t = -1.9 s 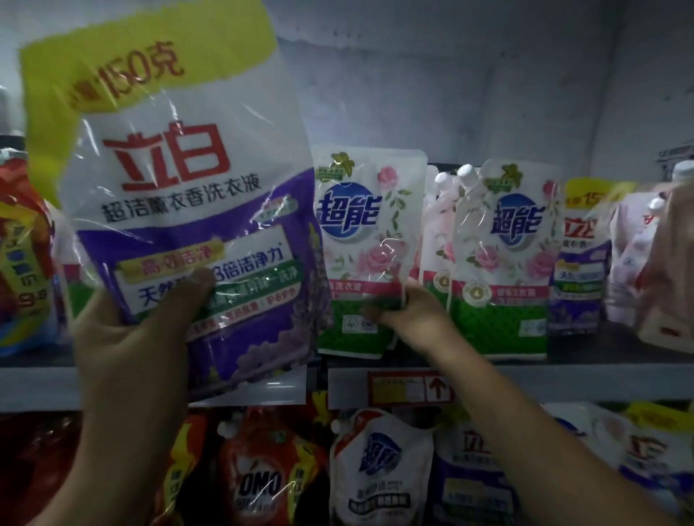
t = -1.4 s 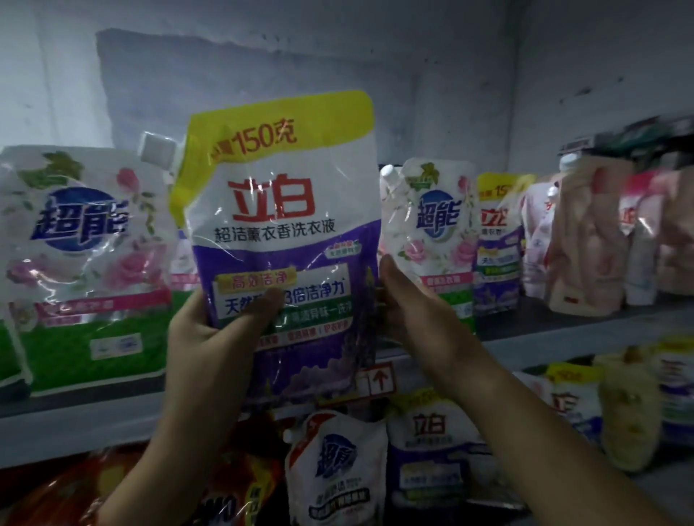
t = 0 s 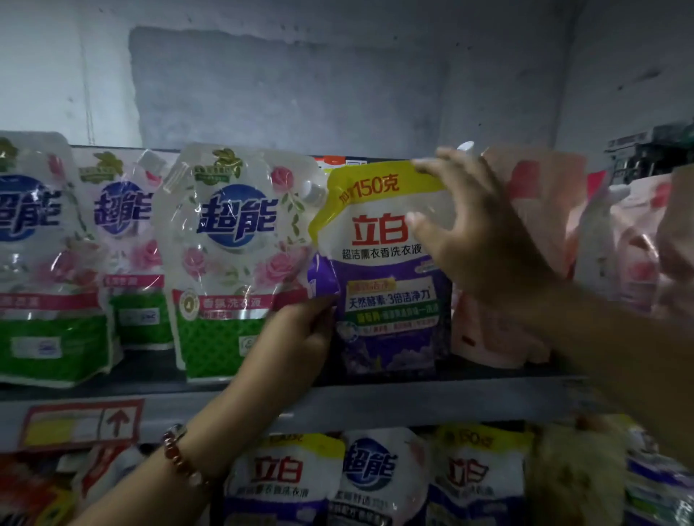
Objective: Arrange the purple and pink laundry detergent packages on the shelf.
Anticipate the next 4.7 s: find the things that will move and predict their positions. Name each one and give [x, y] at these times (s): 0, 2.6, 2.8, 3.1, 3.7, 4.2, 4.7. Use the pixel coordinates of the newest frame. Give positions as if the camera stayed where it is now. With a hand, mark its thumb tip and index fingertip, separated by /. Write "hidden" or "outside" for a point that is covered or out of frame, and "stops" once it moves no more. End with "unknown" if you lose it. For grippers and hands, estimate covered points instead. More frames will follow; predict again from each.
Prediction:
purple and white detergent pouch with yellow top: [385, 269] [402, 261] stops
bright pink and white detergent pouch: [594, 233] [594, 233] [594, 233] [594, 233] [594, 233] [608, 257] outside
right hand: [411, 211]/[419, 153] [165, 366]/[179, 319] [314, 396]/[320, 321] [673, 497]/[655, 395] outside [627, 364]/[627, 298] outside

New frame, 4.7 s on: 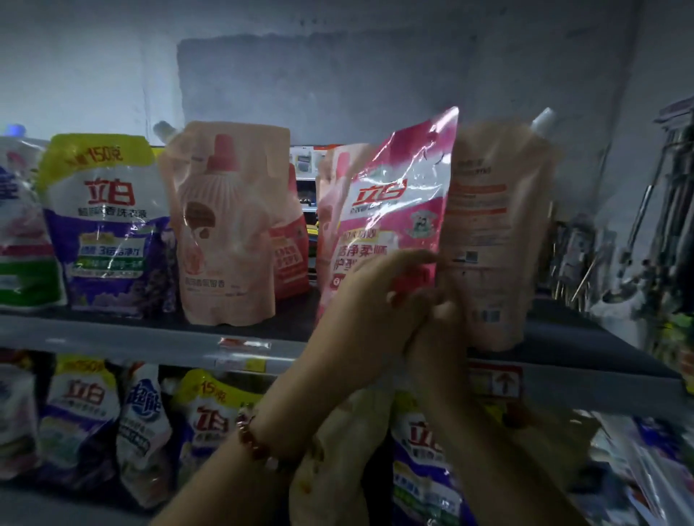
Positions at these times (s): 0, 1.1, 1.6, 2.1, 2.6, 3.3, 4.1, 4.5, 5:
bright pink and white detergent pouch: [393, 222] [370, 525] [362, 515] [284, 455] [240, 432] [112, 304] [70, 270] [111, 251] [207, 201]
peach spouted detergent pouch: [228, 222] [228, 222] [228, 222] [228, 222] [228, 222] [228, 222] [263, 224] [352, 229] [352, 236]
left hand: [427, 288]/[432, 253] outside/[338, 490] outside/[322, 514] [259, 502]/[295, 510] [219, 478]/[244, 458] [49, 339]/[59, 332] outside/[31, 290] [59, 283]/[77, 278] [159, 225]/[160, 233]
right hand: [386, 300]/[396, 250] outside outside outside/[289, 503] [219, 499]/[246, 443] [198, 258]/[236, 252] [276, 230]/[286, 236] [373, 235]/[383, 238] [213, 167]/[247, 171]

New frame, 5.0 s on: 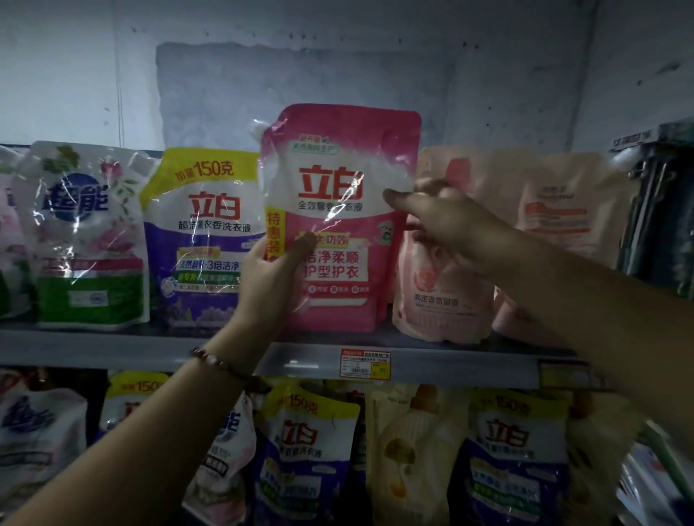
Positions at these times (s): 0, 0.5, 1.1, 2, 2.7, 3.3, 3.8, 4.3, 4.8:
bright pink and white detergent pouch: [336, 219] [345, 252] [343, 254] [339, 252] stops
peach spouted detergent pouch: [564, 244] [564, 244] [564, 244] [564, 244] [564, 244] [564, 244] [596, 254] [650, 257] [605, 252]
left hand: [316, 242]/[312, 250] [286, 280]/[301, 287] [285, 303]/[288, 308] [324, 288]/[302, 230] [424, 305]/[406, 260] [474, 320]/[442, 260] [633, 311]/[573, 261] [659, 280]/[579, 260] [639, 342]/[566, 265]
right hand: [381, 191]/[388, 193] [388, 211]/[389, 213] [311, 185]/[326, 177] [354, 200]/[358, 150] [493, 278]/[502, 235] [521, 305]/[521, 263] [595, 282]/[590, 286] [627, 299]/[638, 288] [617, 263]/[567, 272]

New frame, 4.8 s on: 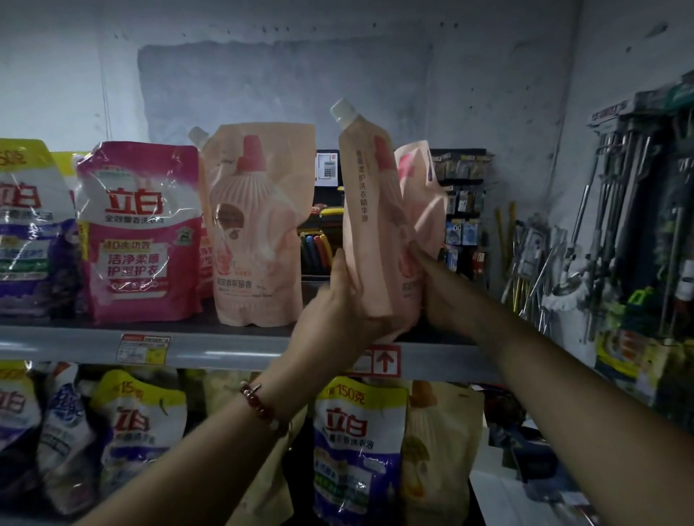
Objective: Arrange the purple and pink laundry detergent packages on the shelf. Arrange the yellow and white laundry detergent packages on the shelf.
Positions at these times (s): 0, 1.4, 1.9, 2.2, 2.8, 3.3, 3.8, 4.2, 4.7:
peach spouted detergent pouch: [380, 226] [397, 276] stops
purple and white detergent pouch with yellow top: [358, 450] [358, 450] [356, 446] [349, 441] outside outside outside outside outside
left hand: [406, 322]/[350, 242] outside/[335, 476] outside outside outside outside outside outside outside
right hand: [401, 238]/[387, 251] [387, 514]/[386, 457] [361, 486]/[375, 465] [348, 458]/[353, 444] outside outside outside outside outside

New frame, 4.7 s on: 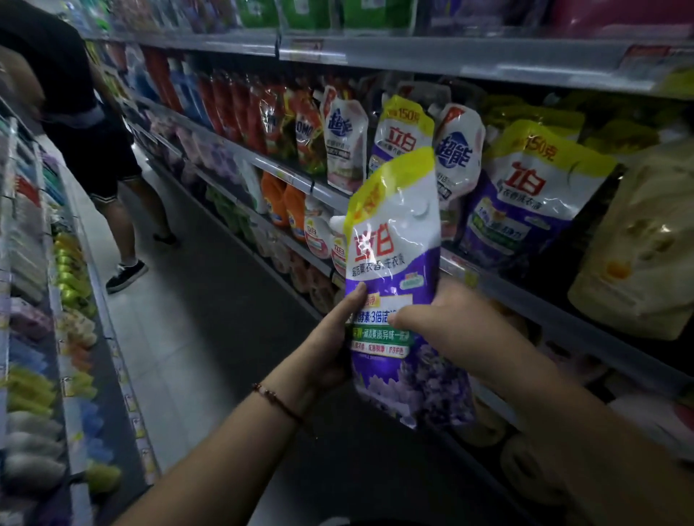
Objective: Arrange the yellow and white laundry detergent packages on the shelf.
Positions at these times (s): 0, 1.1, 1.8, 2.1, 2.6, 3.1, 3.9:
purple and white detergent pouch with yellow top: [399, 291] [483, 278] [494, 266] [527, 265] [557, 276] [610, 259] [632, 236]
pale yellow spouted detergent pouch: [642, 244] outside outside outside outside stops
left hand: [373, 288]/[399, 302] [464, 282]/[468, 288] [474, 269]/[484, 277] [504, 270]/[508, 274] [534, 274]/[537, 277] [581, 256]/[585, 260] [555, 253]/[564, 251]
right hand: [386, 318]/[384, 293] [677, 256]/outside outside outside outside [664, 253]/[665, 250] [665, 222]/outside

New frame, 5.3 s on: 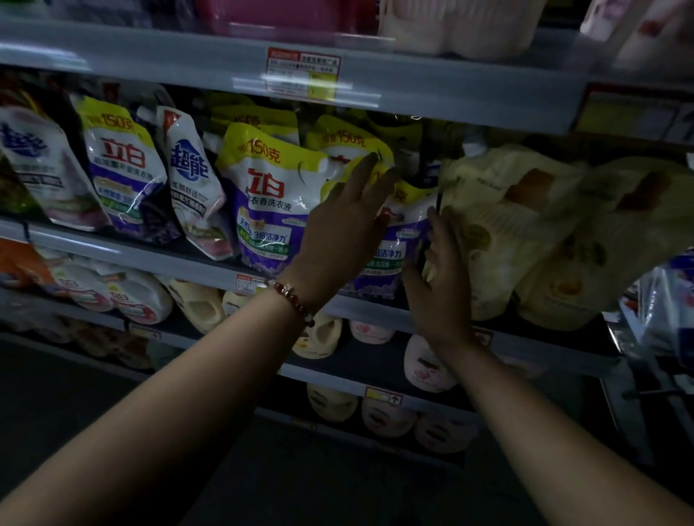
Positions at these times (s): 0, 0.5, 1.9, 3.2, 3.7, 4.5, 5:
purple and white detergent pouch with yellow top: [390, 239] [374, 224] stops
pale yellow spouted detergent pouch: [501, 230] [501, 230] [483, 222] [469, 217] [482, 233] [480, 223] [480, 223]
pale yellow spouted detergent pouch: [602, 244] [602, 244] [613, 235] [603, 239] stops
left hand: [380, 215]/[391, 169] [356, 157]/[352, 161] [503, 291]/[471, 241] [583, 203]/[573, 159] [542, 187]/[549, 168] [408, 320]/[383, 267] [256, 328]/[213, 283]
right hand: [408, 256]/[428, 210] [401, 269]/[399, 271] [566, 283]/[589, 272] [492, 283]/[492, 278] [508, 293]/[504, 296] [439, 322]/[451, 267] [288, 327]/[287, 279]

